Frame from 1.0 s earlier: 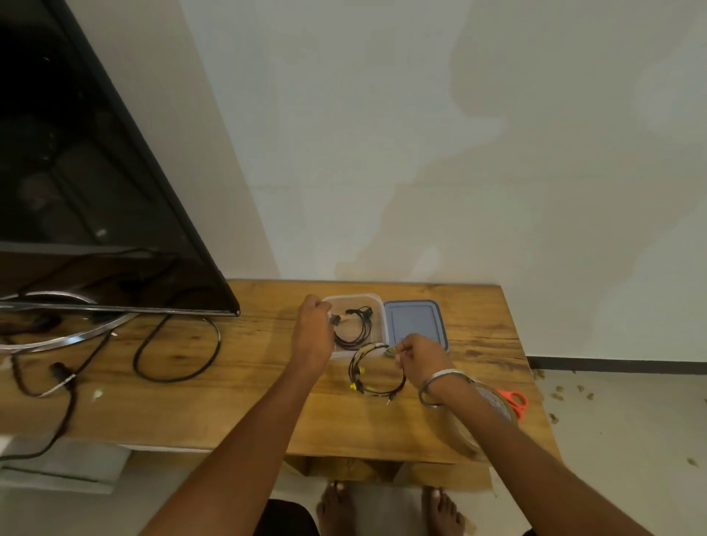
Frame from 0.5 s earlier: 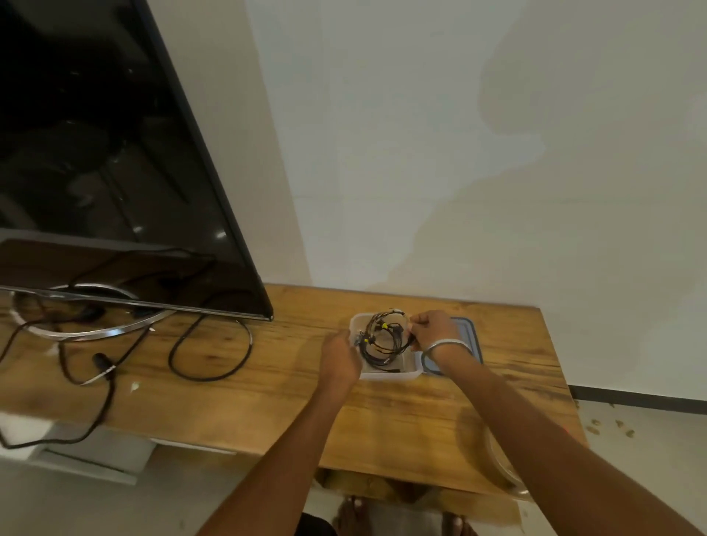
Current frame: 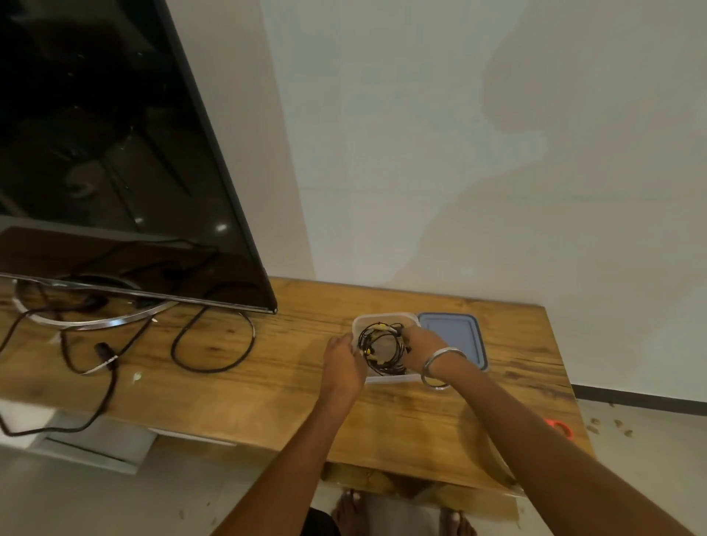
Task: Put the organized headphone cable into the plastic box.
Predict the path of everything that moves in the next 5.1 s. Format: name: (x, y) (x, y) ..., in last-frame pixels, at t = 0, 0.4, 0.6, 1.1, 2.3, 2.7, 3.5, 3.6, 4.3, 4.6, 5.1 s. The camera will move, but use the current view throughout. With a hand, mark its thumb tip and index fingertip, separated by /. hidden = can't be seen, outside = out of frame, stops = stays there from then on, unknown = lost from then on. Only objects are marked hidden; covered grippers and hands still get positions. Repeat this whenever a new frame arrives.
clear plastic box: (387, 348) (388, 347) (389, 348) (388, 350) (391, 351) (397, 358) stops
blue-grey box lid: (453, 339) (453, 339) (451, 339) (461, 326) (449, 310) (405, 349) (395, 351) stops
left hand: (352, 349)/(356, 339) (352, 350)/(354, 338) (353, 348)/(351, 334) (356, 350)/(346, 335) (360, 370)/(356, 355) (365, 353)/(373, 365) (370, 357)/(365, 351) (369, 355)/(362, 350) (367, 355)/(361, 351) (369, 354)/(363, 352) (373, 356)/(362, 351)
right hand: (407, 353)/(400, 341) (451, 356)/(445, 342) (439, 366)/(441, 350) (450, 349)/(446, 343) (486, 281)/(489, 274) (437, 323)/(437, 316) (424, 323)/(428, 322) (424, 324)/(426, 334) (422, 327)/(428, 329) (425, 322)/(429, 323) (426, 329)/(426, 331)

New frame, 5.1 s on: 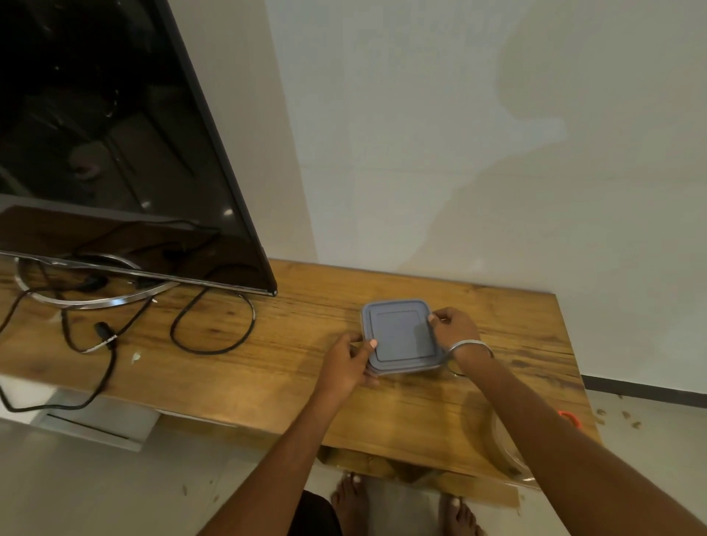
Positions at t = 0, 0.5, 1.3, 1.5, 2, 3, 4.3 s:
clear plastic box: (402, 340) (456, 325) (521, 322) stops
blue-grey box lid: (401, 334) (458, 318) (526, 314) stops
roll of clear tape: (518, 448) (518, 448) (518, 448) (518, 448) (513, 441) (466, 435) (555, 409)
orange-handled scissors: (567, 419) (567, 419) (567, 419) (567, 419) (556, 421) (523, 436) (492, 413)
left hand: (375, 341)/(364, 336) (427, 318)/(416, 315) (480, 301)/(471, 315) (485, 341)/(476, 348) (491, 433)/(472, 395) (446, 426)/(429, 406) (469, 435)/(491, 412)
right hand: (431, 314)/(431, 317) (481, 305)/(488, 310) (575, 307)/(571, 317) (586, 350)/(579, 348) (548, 418)/(546, 409) (491, 424)/(491, 400) (576, 410)/(592, 400)

